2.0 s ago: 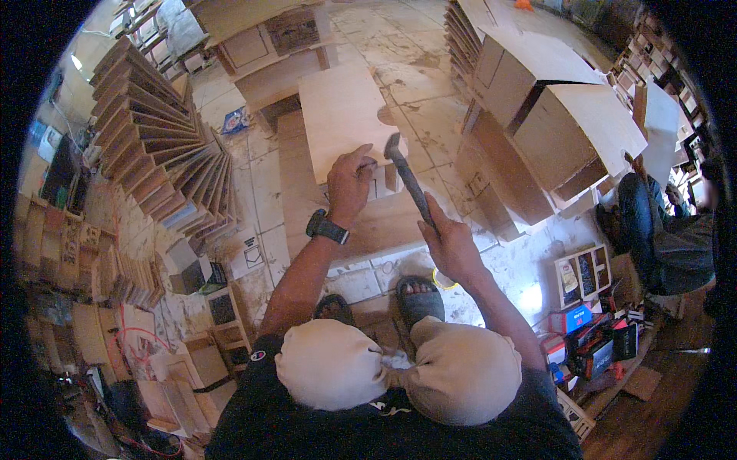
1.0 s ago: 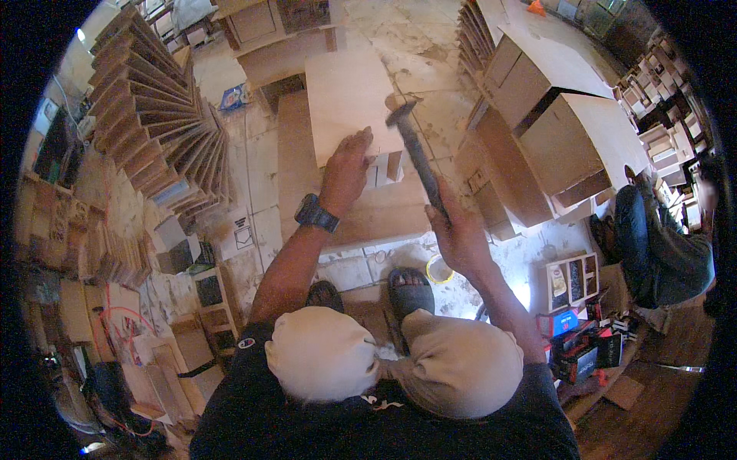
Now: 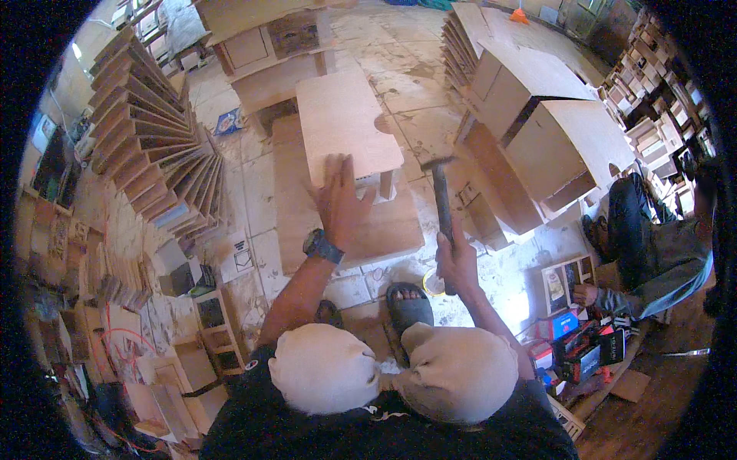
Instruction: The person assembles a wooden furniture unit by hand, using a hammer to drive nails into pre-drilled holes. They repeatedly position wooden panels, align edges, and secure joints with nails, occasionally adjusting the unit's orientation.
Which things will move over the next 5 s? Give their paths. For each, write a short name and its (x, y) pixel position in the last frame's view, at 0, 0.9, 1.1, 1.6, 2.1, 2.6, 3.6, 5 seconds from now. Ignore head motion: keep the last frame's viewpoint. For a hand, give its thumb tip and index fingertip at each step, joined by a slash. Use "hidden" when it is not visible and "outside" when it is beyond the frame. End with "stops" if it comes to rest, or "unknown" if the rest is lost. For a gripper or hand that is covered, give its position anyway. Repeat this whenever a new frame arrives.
hammer with dark handle: (442, 205) (425, 199) (416, 203) (409, 204) (421, 210) (405, 226) (400, 237) (429, 204)
left hand: (371, 192)/(349, 159) (373, 182)/(370, 159) (384, 183)/(373, 157) (378, 180)/(373, 151) (374, 179)/(366, 146) (371, 187)/(330, 153) (360, 194)/(327, 161) (318, 209)/(322, 201)
right hand: (438, 237)/(446, 216) (420, 217)/(414, 216) (417, 221)/(411, 219) (408, 221)/(403, 224) (418, 223)/(413, 221) (402, 247)/(402, 237) (401, 262)/(396, 255) (426, 250)/(430, 233)

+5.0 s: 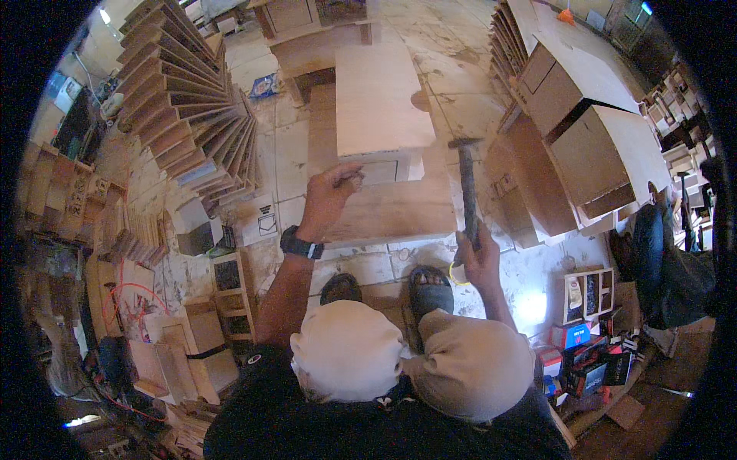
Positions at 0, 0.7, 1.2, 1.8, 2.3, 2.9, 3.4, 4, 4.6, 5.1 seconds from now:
hammer with dark handle: (468, 190) (443, 172) (437, 160) (448, 146) (457, 150) (430, 164) (466, 190) (447, 214) (449, 223) (443, 226)
left hand: (354, 180)/(358, 173) (403, 137)/(403, 123) (402, 140)/(402, 121) (411, 158)/(380, 121) (408, 159)/(379, 121) (408, 158)/(379, 121) (413, 148)/(390, 117) (344, 149)/(368, 126) (344, 204)/(339, 198) (351, 198)/(349, 195)
right hand: (458, 237)/(464, 220) (444, 216)/(449, 202) (449, 214)/(458, 181) (457, 205)/(472, 167) (450, 206)/(465, 170) (443, 212)/(449, 177) (460, 230)/(476, 206) (445, 250)/(451, 232) (446, 257)/(454, 239) (442, 260)/(449, 242)

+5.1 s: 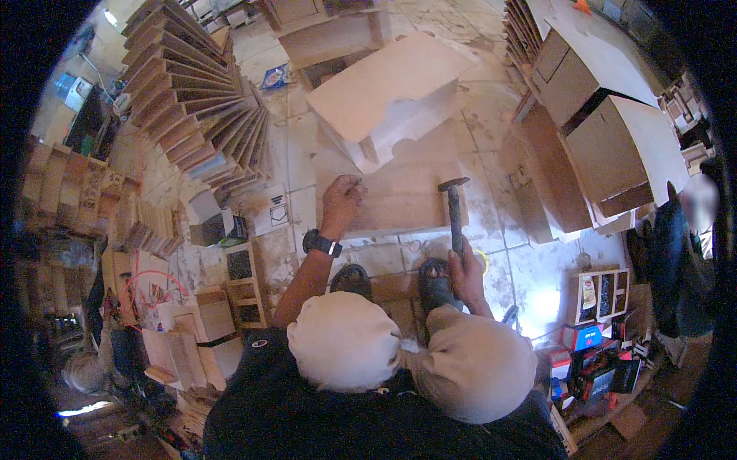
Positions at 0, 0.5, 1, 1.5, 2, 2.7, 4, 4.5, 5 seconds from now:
hammer with dark handle: (455, 219) (446, 214) (445, 211) (441, 189) (389, 138) (392, 142) (449, 211) (451, 213) (462, 214)
small plywood unit with semicircular notches: (387, 94) (387, 94) (387, 94) (387, 94) (387, 94) (384, 93) (387, 88) (390, 92) (371, 122)
left hand: (361, 188)/(359, 185) (354, 159)/(357, 152) (355, 120)/(358, 113) (354, 125)/(361, 115) (359, 128)/(354, 101) (349, 127)/(338, 101) (390, 99)/(378, 82) (343, 122)/(342, 123) (368, 165)/(369, 167)
right hand: (452, 253)/(460, 235) (446, 252)/(453, 233) (445, 248)/(451, 229) (443, 230)/(450, 206) (407, 185)/(412, 148) (412, 186)/(414, 148) (448, 250)/(458, 230) (448, 252)/(459, 232) (453, 249)/(460, 236)

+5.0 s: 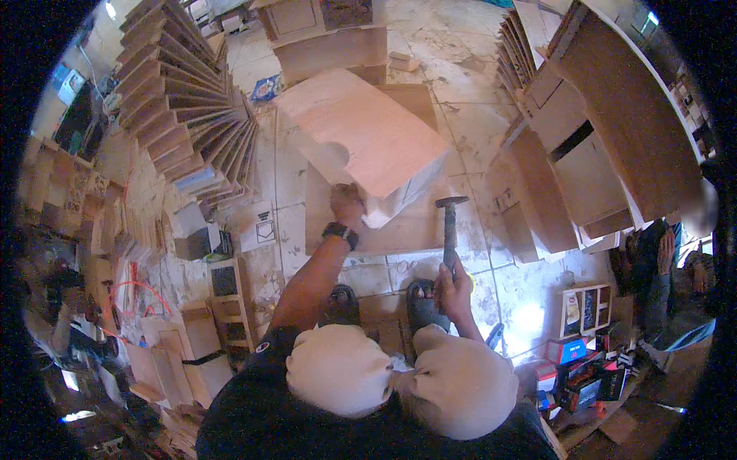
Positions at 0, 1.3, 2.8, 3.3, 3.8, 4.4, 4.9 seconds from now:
hammer with dark handle: (450, 236) (454, 244) (453, 242) (465, 198) (474, 176) (488, 170) (461, 185)
left hand: (357, 184)/(357, 186) (231, 283)/(230, 280) (427, 152)/(429, 144) (422, 158)/(426, 140) (422, 164)/(424, 140) (425, 170)/(420, 127) (428, 170)/(420, 128)
right hand: (441, 270)/(448, 257) (451, 275)/(452, 262) (453, 285)/(467, 255) (464, 252)/(482, 217) (469, 235)/(493, 193) (479, 232)/(495, 195) (471, 236)/(481, 204)

